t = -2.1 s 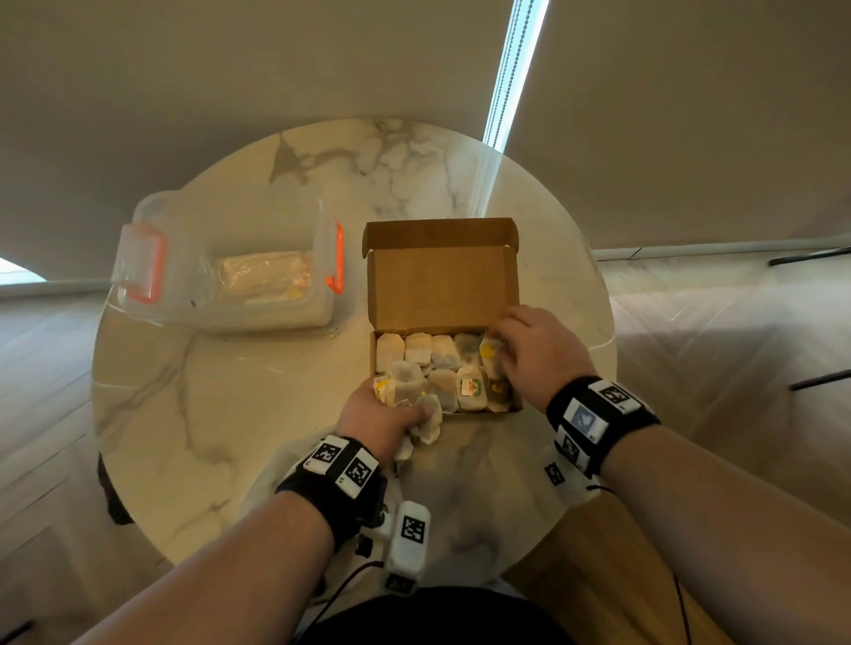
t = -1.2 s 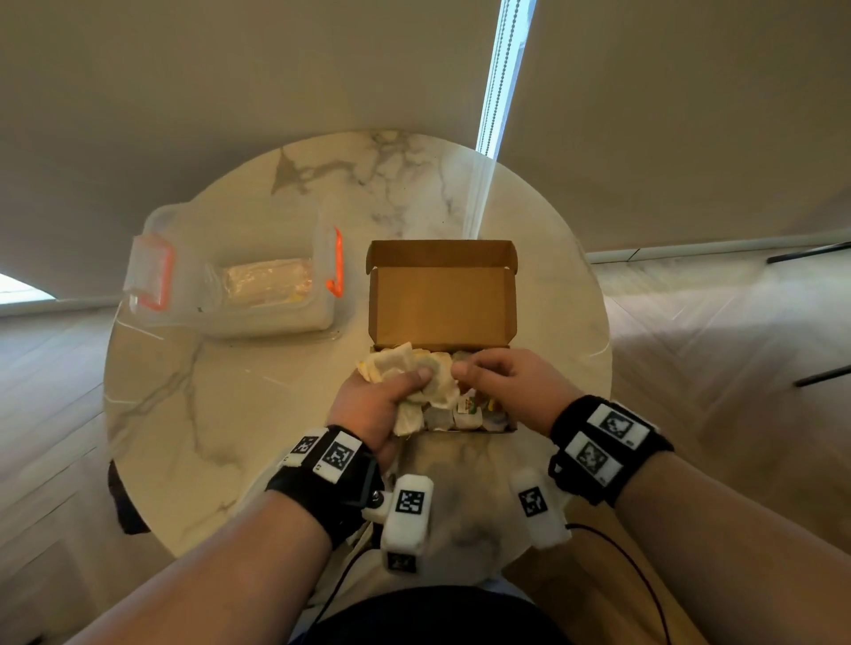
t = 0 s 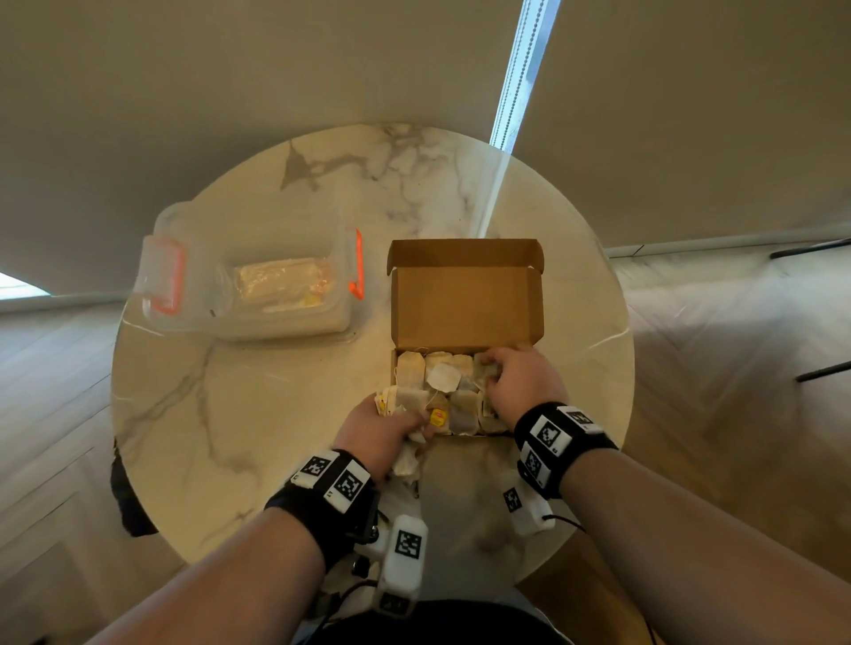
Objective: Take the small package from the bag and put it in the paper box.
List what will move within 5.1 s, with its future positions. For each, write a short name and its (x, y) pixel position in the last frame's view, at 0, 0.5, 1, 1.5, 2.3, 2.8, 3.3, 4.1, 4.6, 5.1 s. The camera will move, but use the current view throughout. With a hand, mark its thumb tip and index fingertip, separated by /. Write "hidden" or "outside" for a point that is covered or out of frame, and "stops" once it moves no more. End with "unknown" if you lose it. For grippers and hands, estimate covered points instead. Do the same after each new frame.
bunch of tea bags: (403, 406) (393, 388) (316, 366) (385, 365) (346, 383) (360, 351) (377, 372) (337, 389) (335, 399) (310, 409)
white tea bag: hidden (453, 368) (520, 357) (437, 401) (464, 364) hidden hidden hidden hidden hidden
tea bag with yellow tag: hidden hidden hidden hidden hidden hidden (402, 373) (415, 358) (409, 363) (410, 376)
left hand: (430, 413)/(418, 411) (410, 386)/(410, 387) (336, 350)/(337, 347) (430, 385)/(418, 366) (349, 398)/(361, 374) (390, 376)/(393, 358) (394, 390)/(402, 379) (350, 377)/(353, 378) (345, 388)/(349, 389) (322, 398)/(327, 396)
right hand: (494, 374)/(476, 360) (453, 368)/(449, 367) (518, 357)/(505, 349) (440, 401)/(429, 393) (470, 364)/(474, 365) (375, 373)/(398, 379) (408, 402)/(425, 387) (443, 368)/(438, 364) (420, 354)/(421, 345) (414, 364)/(409, 349)

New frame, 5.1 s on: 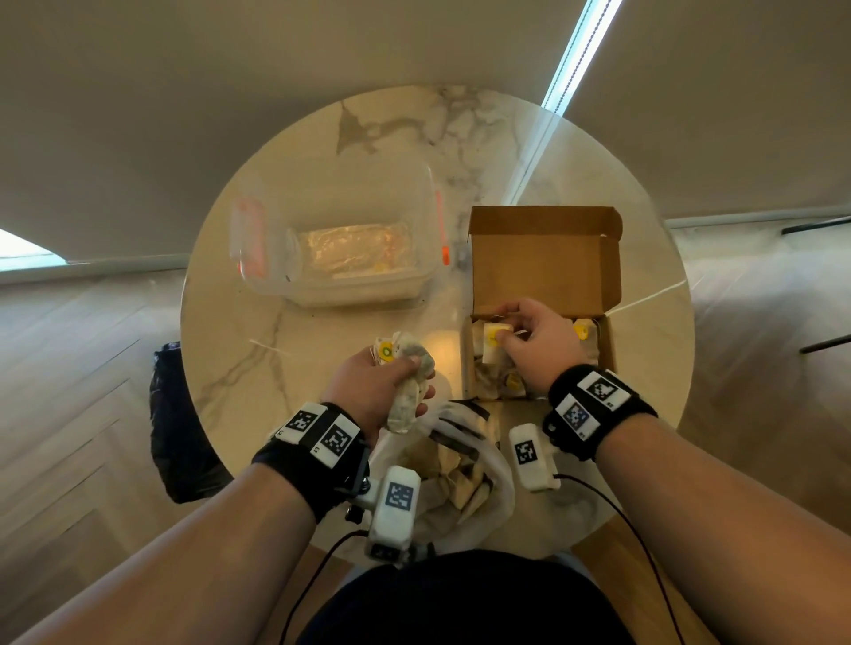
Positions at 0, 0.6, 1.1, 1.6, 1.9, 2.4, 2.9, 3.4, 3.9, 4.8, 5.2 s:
bunch of tea bags: (404, 372) (395, 371) (400, 368) (439, 347) (419, 364) (418, 370) (447, 352) (426, 379) (438, 375) (470, 371) (446, 361)
white tea bag: hidden hidden hidden (502, 333) (496, 366) (487, 377) stops
white tea bag: hidden hidden hidden hidden hidden hidden (489, 354) (512, 378) stops
tea bag with yellow tag: hidden hidden hidden hidden hidden hidden hidden hidden hidden (534, 349) (571, 358)
left hand: (417, 361)/(418, 360) (396, 365)/(407, 360) (404, 354)/(412, 354) (464, 339)/(467, 350) (430, 368)/(439, 346) (423, 380)/(427, 351) (473, 346)/(475, 339) (425, 347)/(436, 350) (451, 351)/(449, 352) (501, 352)/(498, 351) (473, 345)/(476, 338)
right hand: (499, 329)/(494, 314) (495, 332)/(489, 324) (486, 332)/(482, 326) (510, 336)/(512, 322) (500, 365)/(511, 359) (489, 381)/(482, 362) (496, 361)/(519, 343) (521, 378)/(518, 369) (506, 362)/(508, 362) (545, 359)/(551, 328) (580, 358)/(581, 347)

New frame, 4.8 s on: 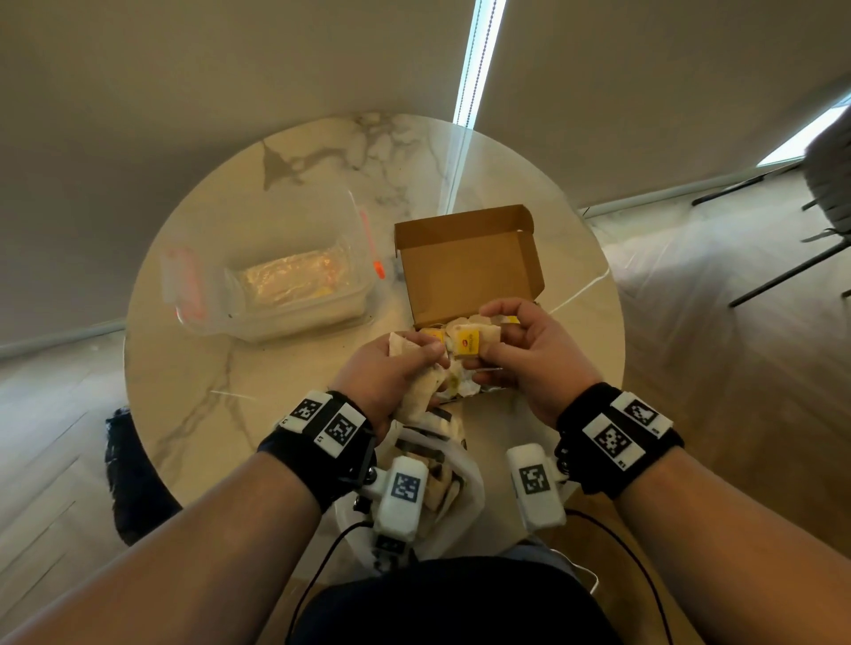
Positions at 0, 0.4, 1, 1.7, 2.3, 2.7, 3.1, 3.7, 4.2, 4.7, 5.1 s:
bunch of tea bags: (416, 372) (392, 367) (440, 372) (423, 380) (460, 351) (438, 361) (440, 362) (478, 336) (455, 364) (451, 376) (455, 378)
tea bag with yellow tag: (471, 342) (508, 344) (509, 331) (484, 365) (495, 367) stops
white tea bag: hidden hidden hidden hidden (506, 335) (515, 364) (510, 363) (524, 365) (537, 367) stops
white tea bag: hidden hidden hidden hidden hidden hidden hidden (519, 348) (563, 343) (540, 352) (540, 355)
left hand: (440, 349)/(439, 349) (414, 348)/(417, 341) (461, 358)/(461, 352) (430, 390)/(419, 348) (466, 355)/(467, 325) (442, 362)/(436, 334) (449, 367)/(436, 337) (518, 352)/(493, 323) (470, 365)/(458, 339) (459, 387)/(453, 354) (463, 388)/(458, 356)
right hand: (481, 349)/(480, 319) (514, 343)/(513, 332) (521, 342)/(527, 322) (492, 369)/(488, 365) (520, 341)/(518, 331) (514, 352)/(524, 334) (514, 362)/(511, 353) (530, 338)/(534, 312) (564, 334)/(571, 329) (550, 351)/(543, 345) (549, 354)/(545, 359)

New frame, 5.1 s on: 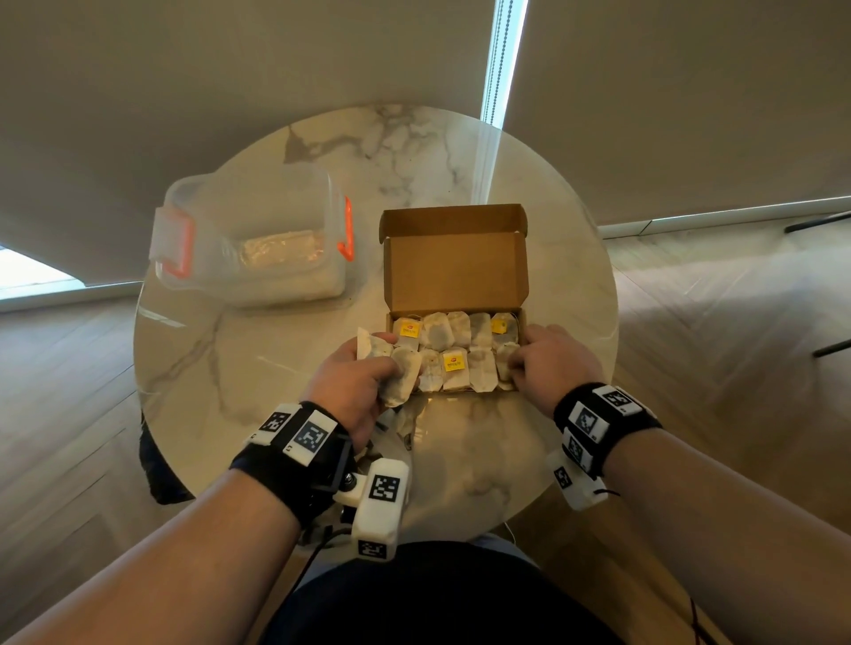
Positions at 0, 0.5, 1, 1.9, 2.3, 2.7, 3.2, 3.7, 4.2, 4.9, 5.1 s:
bunch of tea bags: (392, 366) (409, 363) (430, 344) (384, 365) (392, 365) (433, 358) (438, 345) hidden hidden hidden hidden
white tea bag: hidden hidden (454, 352) (506, 329) (506, 330) hidden hidden hidden hidden hidden hidden
white tea bag: hidden hidden hidden hidden hidden hidden (457, 327) (467, 328) (496, 322) (496, 324) (485, 322)
tea bag with yellow tag: hidden hidden hidden hidden hidden hidden hidden (416, 316) (389, 313) (397, 344) (384, 343)
left hand: (398, 378)/(400, 345) (409, 373)/(412, 339) (435, 336)/(450, 332) (392, 358)/(399, 348) (384, 353)/(408, 348) (438, 338)/(454, 349) (423, 360)/(433, 367) (403, 319)/(419, 320) (389, 319)/(406, 307) (400, 335)/(411, 337) (385, 336)/(399, 336)
right hand: (513, 362)/(514, 368) (511, 372)/(494, 369) (472, 371)/(471, 360) (514, 334)/(513, 325) (510, 349)/(502, 343) (456, 332)/(440, 306) (467, 320)/(458, 329) (474, 315)/(467, 335) (504, 308)/(489, 316) (504, 330)/(516, 316) (491, 324)/(487, 316)

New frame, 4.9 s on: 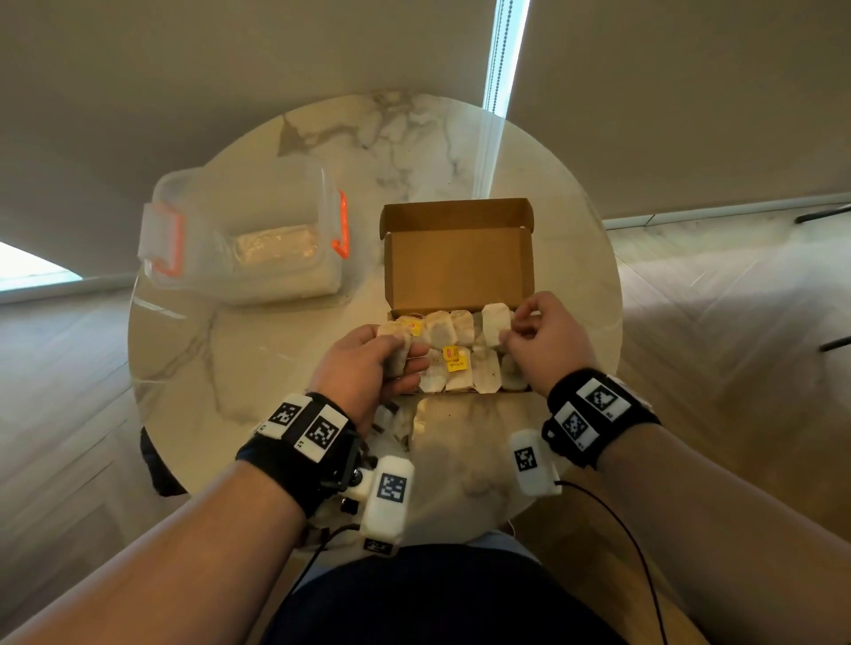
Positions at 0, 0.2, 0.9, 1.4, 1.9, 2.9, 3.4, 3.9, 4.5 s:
plastic bag with black print: (379, 446) (379, 446) (379, 446) (379, 446) (379, 446) (379, 446) (334, 482) (346, 508) (360, 468)
tea bag with yellow tag: (394, 346) (379, 345) (359, 318) (399, 354) (436, 342) (457, 331) stops
left hand: (396, 338)/(407, 339) (380, 338)/(395, 338) (346, 300)/(363, 303) (391, 331)/(406, 342) (434, 365)/(427, 343) (383, 356)/(392, 332) (299, 443)/(302, 426) (279, 484)/(273, 485) (330, 456)/(327, 428)
right hand: (503, 331)/(516, 317) (490, 324)/(487, 316) (399, 375)/(382, 372) (418, 368)/(422, 360) (435, 355)/(454, 343) (473, 324)/(466, 326) (420, 417)/(415, 408) (356, 507)/(367, 508) (340, 477)/(358, 434)

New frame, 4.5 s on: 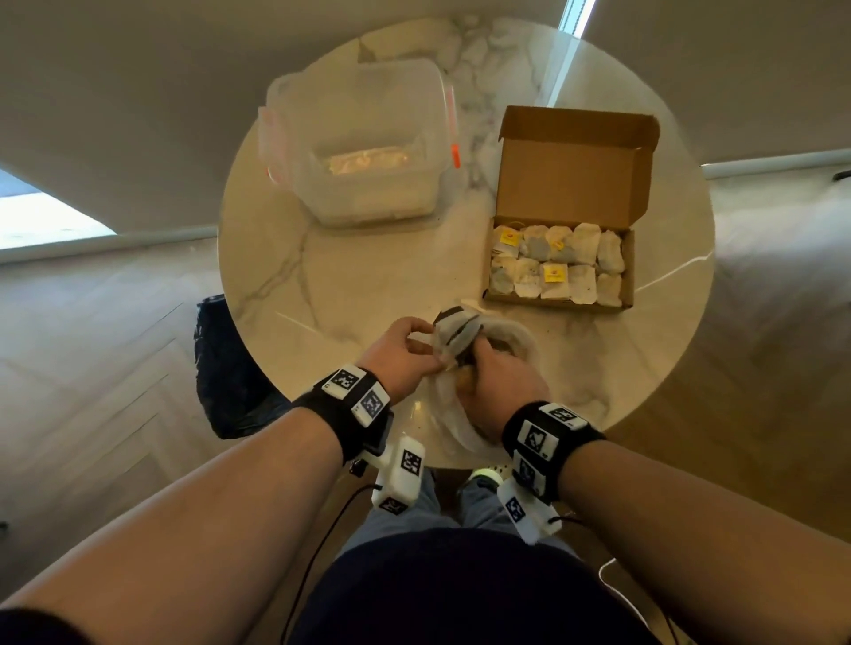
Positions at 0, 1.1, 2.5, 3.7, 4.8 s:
plastic bag with black print: (476, 372) (451, 346) (456, 361) stops
bunch of tea bags: hidden (458, 346) (489, 240) (399, 217) (393, 200)
beige tea bag: hidden hidden hidden (568, 221) (507, 213)
left hand: (450, 358)/(440, 337) (401, 328)/(409, 327) (480, 258)/(501, 239) (410, 216)/(397, 213) (404, 208)/(394, 195)
right hand: (455, 381)/(465, 345) (459, 362)/(458, 325) (476, 268)/(495, 238) (574, 232)/(575, 220) (512, 219)/(506, 216)

